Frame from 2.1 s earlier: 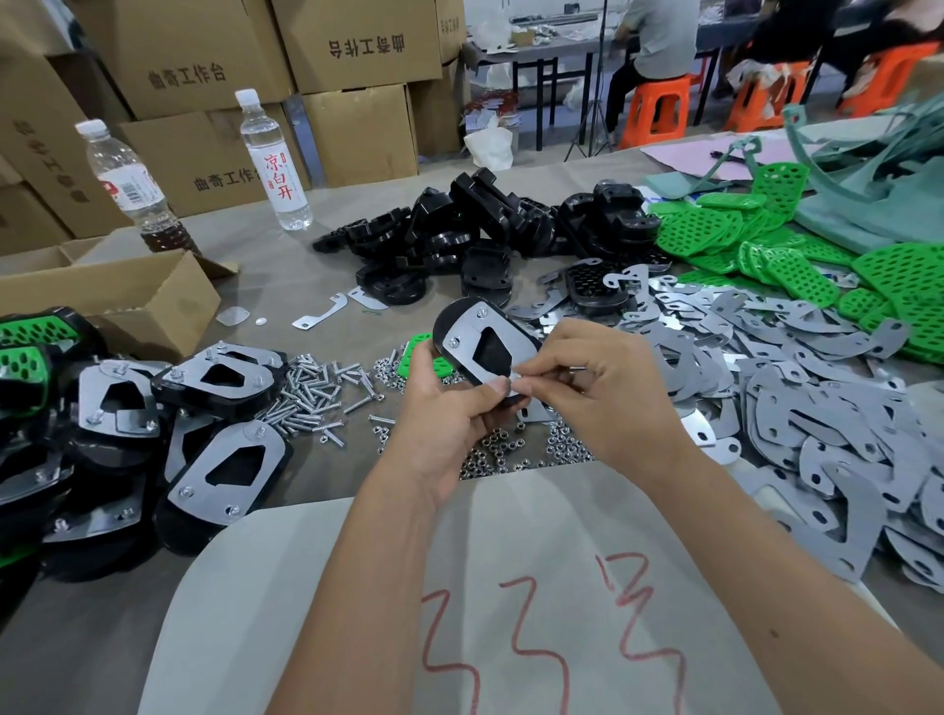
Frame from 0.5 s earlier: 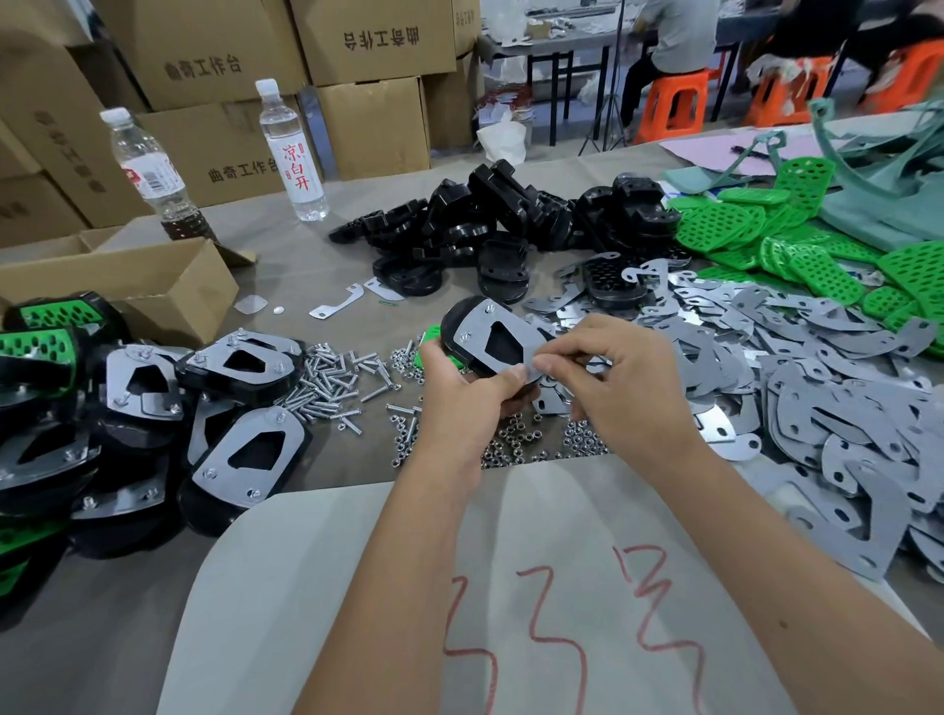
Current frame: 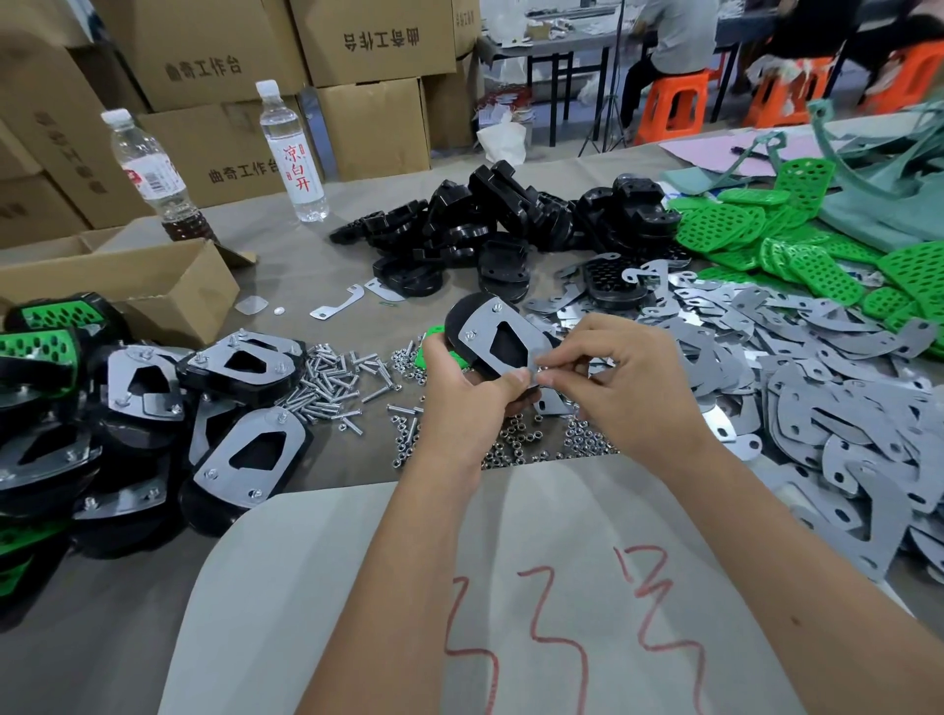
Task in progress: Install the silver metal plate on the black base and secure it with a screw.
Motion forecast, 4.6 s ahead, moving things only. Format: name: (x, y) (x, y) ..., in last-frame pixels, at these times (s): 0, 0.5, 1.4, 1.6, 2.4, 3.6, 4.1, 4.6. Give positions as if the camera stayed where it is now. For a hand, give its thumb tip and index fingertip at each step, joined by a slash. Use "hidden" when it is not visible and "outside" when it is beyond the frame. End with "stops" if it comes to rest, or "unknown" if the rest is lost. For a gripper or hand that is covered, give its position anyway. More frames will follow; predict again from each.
black base assembly with silver and green plates: (497, 338) (498, 341) (491, 340) (478, 341) (480, 344) (102, 348) (101, 369) (140, 386)
left hand: (526, 374)/(487, 339) (530, 376)/(490, 341) (522, 363)/(483, 339) (509, 358)/(473, 341) (516, 365)/(472, 347) (109, 356)/(136, 363) (53, 383)/(75, 396) (441, 297)/(447, 301)
right hand: (538, 377)/(541, 368) (544, 371)/(542, 364) (538, 359)/(545, 371) (541, 360)/(529, 327) (537, 358)/(525, 352) (163, 354)/(137, 319) (113, 351)/(147, 333) (487, 306)/(500, 264)

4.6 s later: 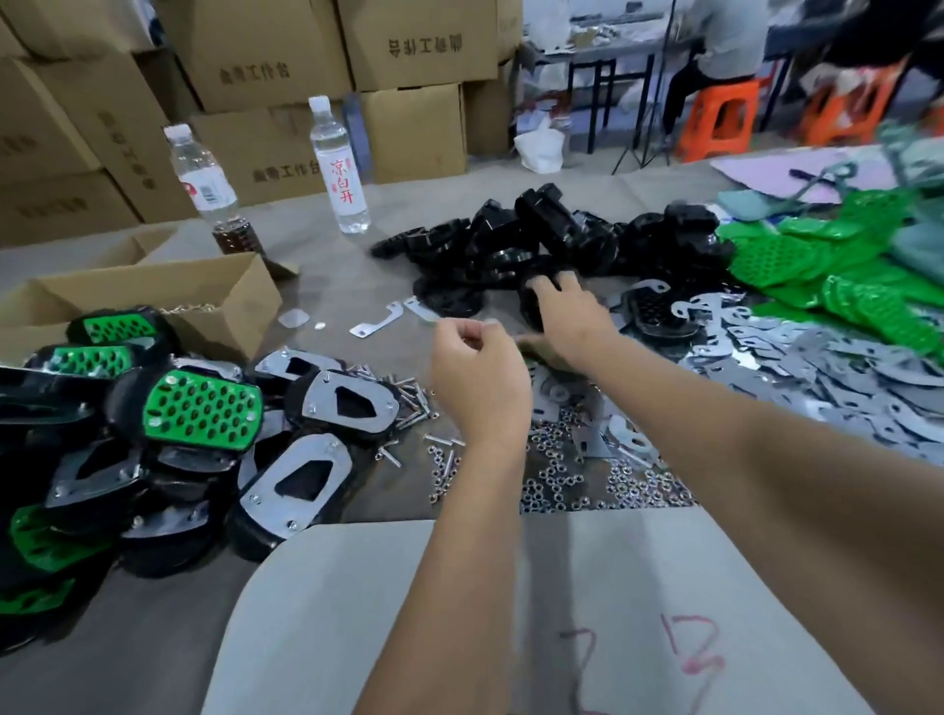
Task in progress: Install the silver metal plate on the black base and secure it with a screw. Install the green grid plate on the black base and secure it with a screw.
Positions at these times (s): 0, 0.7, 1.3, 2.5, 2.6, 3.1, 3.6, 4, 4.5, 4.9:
black plastic base: (543, 299) (793, 329) (757, 359) (540, 402) (537, 401) (568, 407) (572, 416) (576, 420) (572, 409) (562, 404)
green grid plate: hidden hidden (936, 274) (605, 367) (592, 381) (580, 405) (582, 413) (584, 416) (584, 407) (573, 404)
left hand: (483, 329)/(490, 334) (792, 284)/(765, 335) (743, 334)/(735, 335) (507, 395)/(512, 394) (507, 397)/(507, 390) (518, 382)/(530, 386) (524, 385)/(538, 402) (545, 394)/(535, 402) (570, 421)/(544, 390) (554, 409)/(547, 389)
right hand: (525, 332)/(541, 289) (801, 279)/(784, 336) (939, 284)/(924, 295) (618, 406)/(611, 388) (628, 400)/(597, 382) (573, 400)/(603, 375) (569, 404)/(601, 385) (569, 406)/(610, 391) (605, 408)/(588, 385) (607, 413)/(586, 381)

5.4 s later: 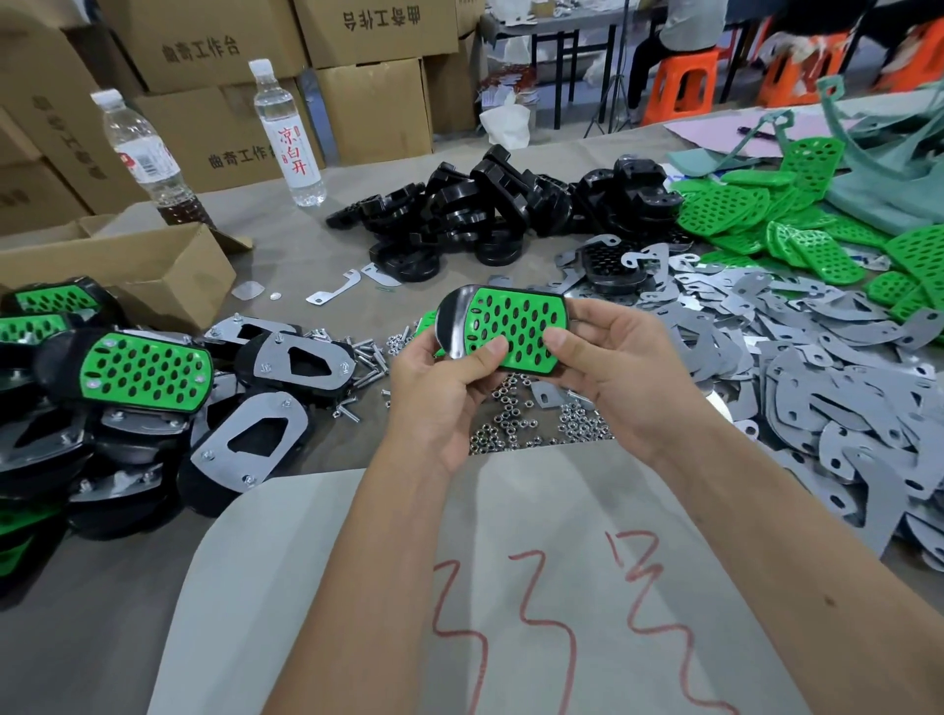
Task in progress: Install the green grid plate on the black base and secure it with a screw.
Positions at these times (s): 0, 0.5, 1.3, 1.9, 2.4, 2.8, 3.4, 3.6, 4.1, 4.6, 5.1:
black plastic base: (501, 329) (393, 344) (371, 343) (437, 340) (515, 367) (522, 365) stops
green grid plate: (513, 330) (402, 346) (380, 341) (447, 341) (518, 379) (525, 378) (530, 372) stops
left hand: (506, 350)/(489, 324) (386, 334)/(381, 329) (360, 332)/(352, 325) (419, 325)/(425, 324) (518, 356)/(521, 337) (530, 351)/(532, 324) (535, 347)/(530, 330) (542, 349)/(534, 332) (534, 351)/(535, 327) (538, 352)/(538, 325) (540, 347)/(540, 318)
right hand: (546, 338)/(538, 311) (586, 369)/(598, 369) (464, 387)/(481, 372) (519, 379)/(516, 363) (576, 309)/(573, 326) (560, 319)/(569, 333) (555, 326)/(558, 326) (555, 325)/(564, 324) (553, 328)/(576, 345) (551, 333)/(575, 351) (541, 327)/(581, 355)

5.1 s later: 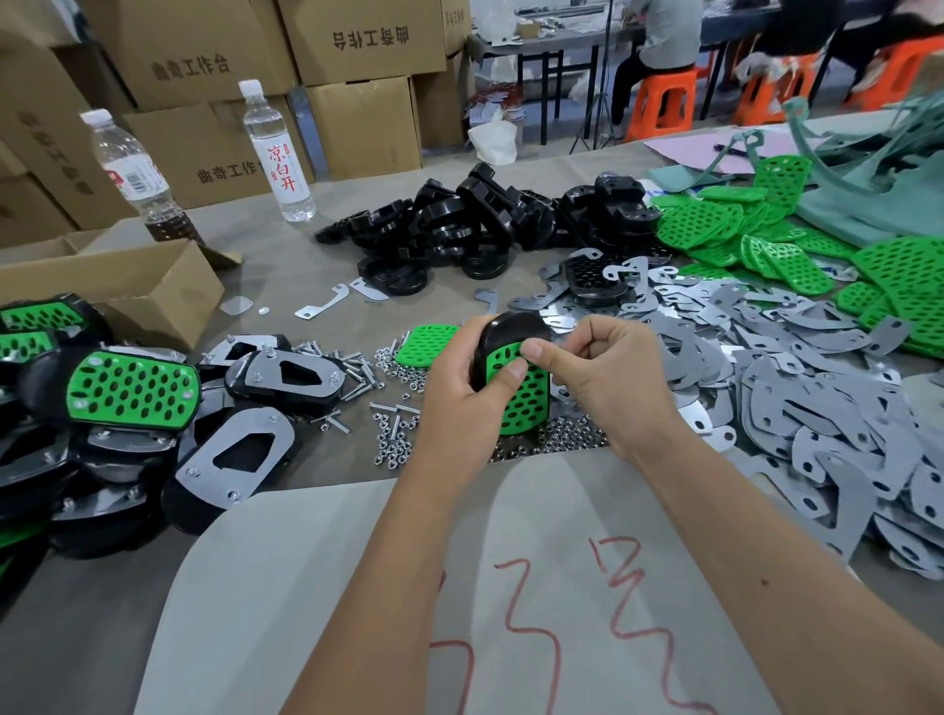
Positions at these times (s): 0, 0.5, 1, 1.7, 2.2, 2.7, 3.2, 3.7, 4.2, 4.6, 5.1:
black plastic base: (512, 373) (449, 374) (457, 356) (481, 349) (473, 358) (474, 356) (462, 354) (517, 355) (534, 360) (532, 349) (525, 372)
green grid plate: (518, 388) (457, 383) (467, 359) (490, 356) (482, 362) (483, 358) (469, 353) (523, 367) (541, 376) (544, 375) (529, 385)
left hand: (523, 358)/(523, 330) (458, 336)/(447, 336) (471, 368)/(445, 344) (496, 364)/(473, 331) (488, 368)/(465, 340) (482, 361)/(467, 341) (505, 363)/(464, 343) (524, 371)/(503, 315) (547, 371)/(534, 322) (529, 356)/(527, 308) (507, 348)/(510, 336)
right hand: (523, 339)/(563, 366) (559, 364)/(544, 355) (524, 359)/(522, 379) (528, 360)/(530, 372) (514, 364)/(524, 376) (505, 366)/(520, 378) (566, 363)/(564, 337) (551, 332)/(551, 313) (536, 325)/(537, 330) (526, 327)/(540, 344) (580, 307)/(590, 331)

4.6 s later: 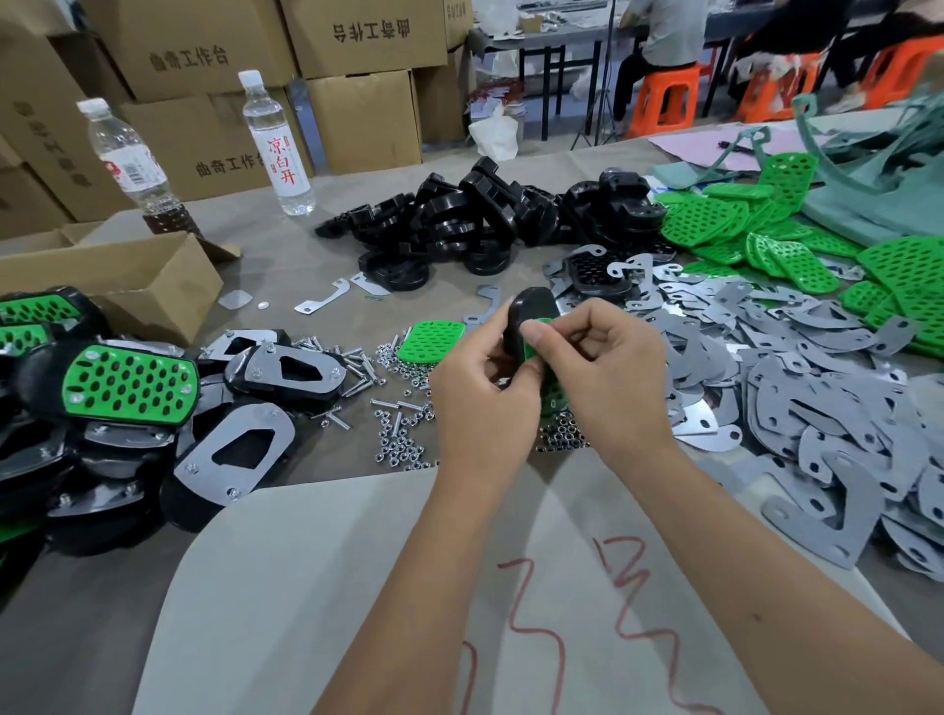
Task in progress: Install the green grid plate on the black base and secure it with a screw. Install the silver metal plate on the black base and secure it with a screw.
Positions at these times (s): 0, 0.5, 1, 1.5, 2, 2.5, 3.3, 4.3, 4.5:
black plastic base: (537, 346) (529, 369) (651, 364) (552, 369) (509, 365) (498, 356) (507, 364) (538, 361) (539, 362)
green grid plate: (549, 373) (533, 383) (654, 376) hidden hidden hidden hidden hidden hidden
silver metal plate: hidden hidden hidden (763, 272) (581, 345) (524, 350) (522, 369) (551, 358) (551, 360)
left hand: (533, 353)/(532, 305) (512, 345)/(514, 333) (620, 355)/(642, 335) (572, 324)/(565, 341) (480, 331)/(520, 342) (502, 358)/(500, 329) (513, 363)/(516, 340) (538, 383)/(537, 342) (535, 382)/(539, 345)
right hand: (531, 324)/(545, 341) (586, 304)/(595, 328) (764, 439)/(809, 393) (737, 267)/(746, 293) (588, 305)/(584, 322) (540, 341)/(532, 341) (537, 358)/(533, 367) (562, 340)/(563, 359) (561, 340)/(567, 355)

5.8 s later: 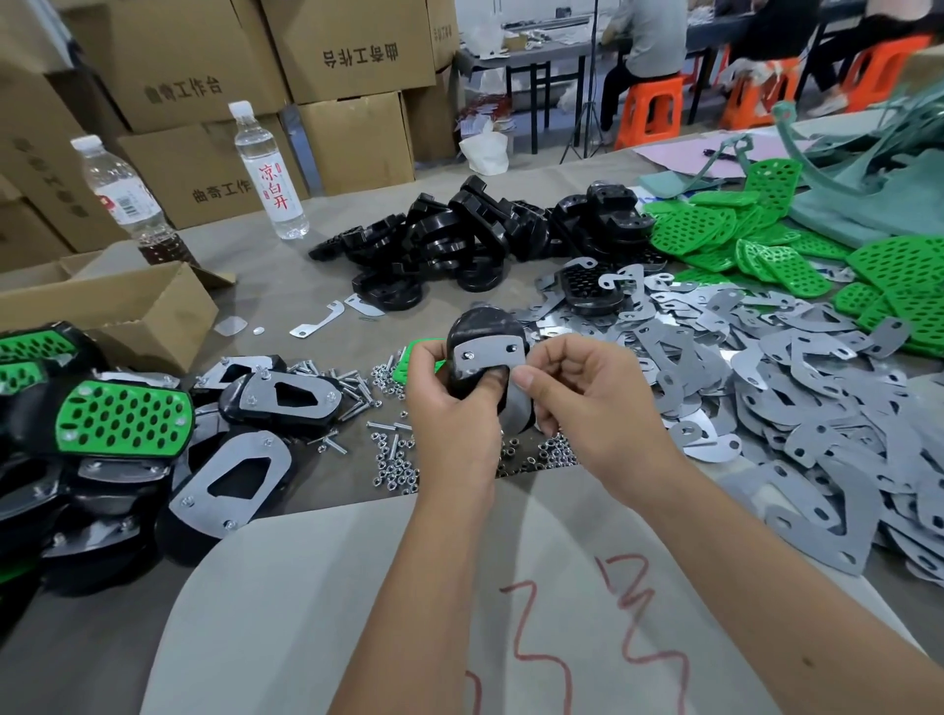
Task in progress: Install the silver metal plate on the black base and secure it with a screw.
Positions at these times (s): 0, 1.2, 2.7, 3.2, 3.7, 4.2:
black plastic base: (490, 369) (493, 375) (644, 277) (663, 278) (544, 325) (538, 335)
silver metal plate: (501, 372) (505, 378) (658, 279) (674, 276) (555, 324) (549, 335)
left hand: (499, 369)/(474, 353) (498, 361)/(480, 359) (617, 325)/(587, 328) (571, 371)/(572, 370) (444, 368)/(451, 355) (444, 366)/(454, 357)
right hand: (516, 373)/(527, 382) (515, 399)/(506, 377) (652, 306)/(667, 288) (666, 296)/(680, 289) (556, 350)/(566, 330) (545, 372)/(564, 353)

